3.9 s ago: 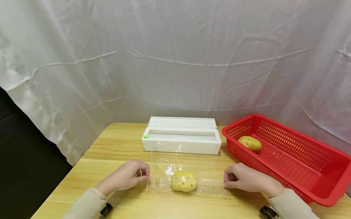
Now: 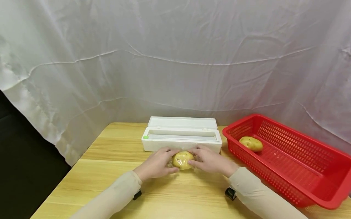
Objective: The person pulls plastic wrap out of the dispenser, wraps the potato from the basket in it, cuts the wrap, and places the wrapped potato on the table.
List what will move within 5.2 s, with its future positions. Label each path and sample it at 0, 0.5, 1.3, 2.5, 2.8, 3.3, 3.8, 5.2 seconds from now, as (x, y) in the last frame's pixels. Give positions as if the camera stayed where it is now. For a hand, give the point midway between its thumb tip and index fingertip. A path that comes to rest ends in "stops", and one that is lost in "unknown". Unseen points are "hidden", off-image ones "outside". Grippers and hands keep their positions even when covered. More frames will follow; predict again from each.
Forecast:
sheet of clear plastic wrap: (184, 158) (183, 158) (184, 157) (183, 157) (182, 157) (161, 159) stops
left hand: (181, 160) (180, 160) (179, 155) (179, 160) (174, 158) (149, 135) stops
right hand: (188, 157) (186, 159) (187, 157) (190, 156) (188, 156) (181, 149) (164, 138) (147, 137)

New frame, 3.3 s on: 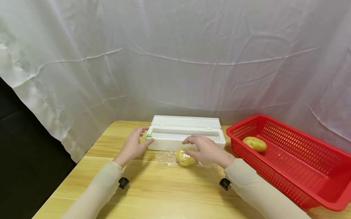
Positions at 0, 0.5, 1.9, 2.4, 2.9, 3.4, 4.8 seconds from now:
right hand: (184, 148) (167, 137) (151, 136) (153, 136) (154, 136) (155, 136) (158, 136)

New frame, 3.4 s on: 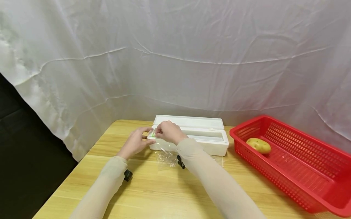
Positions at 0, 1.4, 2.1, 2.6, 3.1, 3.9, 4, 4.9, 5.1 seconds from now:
green slide cutter: (154, 135) (156, 135) (160, 136) (160, 135) (160, 135) (161, 135) (162, 136) (192, 138) (201, 138)
right hand: (157, 136) (160, 136) (163, 136) (161, 137) (162, 137) (164, 137) (164, 137) (195, 139) (203, 140)

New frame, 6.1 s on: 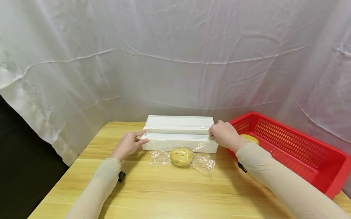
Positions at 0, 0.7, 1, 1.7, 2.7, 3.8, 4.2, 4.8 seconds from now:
left hand: (149, 134) (149, 134) (149, 134) (149, 136) (149, 141) (147, 150) (147, 155) (147, 156)
right hand: (216, 137) (216, 139) (218, 140) (210, 141) (212, 141) (215, 153) (214, 161) (213, 162)

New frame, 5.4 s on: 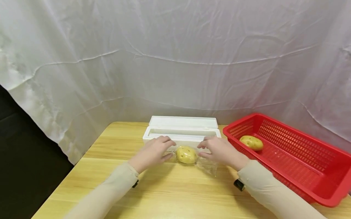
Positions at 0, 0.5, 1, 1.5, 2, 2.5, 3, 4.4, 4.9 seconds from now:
yellow potato: (186, 155) (186, 156) (185, 159) (184, 167) stops
sheet of clear plastic wrap: (187, 156) (188, 158) (187, 162) (186, 172) (186, 174) (186, 174) (185, 174) (186, 175) (185, 172)
left hand: (175, 150) (183, 156) (184, 157) (183, 162) (184, 165) (181, 174) (179, 193) (179, 183) (179, 182)
right hand: (200, 152) (192, 155) (191, 158) (192, 167) (194, 174) (193, 174) (193, 175) (197, 200) (194, 186)

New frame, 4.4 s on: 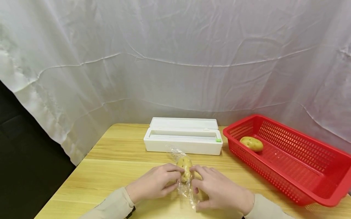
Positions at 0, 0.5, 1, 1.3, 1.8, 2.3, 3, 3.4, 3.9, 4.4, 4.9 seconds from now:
sheet of clear plastic wrap: (186, 176) (186, 173) (184, 169) stops
left hand: (179, 184) (179, 183) (180, 171) (180, 168) (180, 165) (179, 162) (183, 166) (183, 165) (181, 165) (183, 164) (185, 167)
right hand: (197, 200) (194, 187) (192, 173) (191, 170) (190, 165) (191, 164) (186, 168) stops

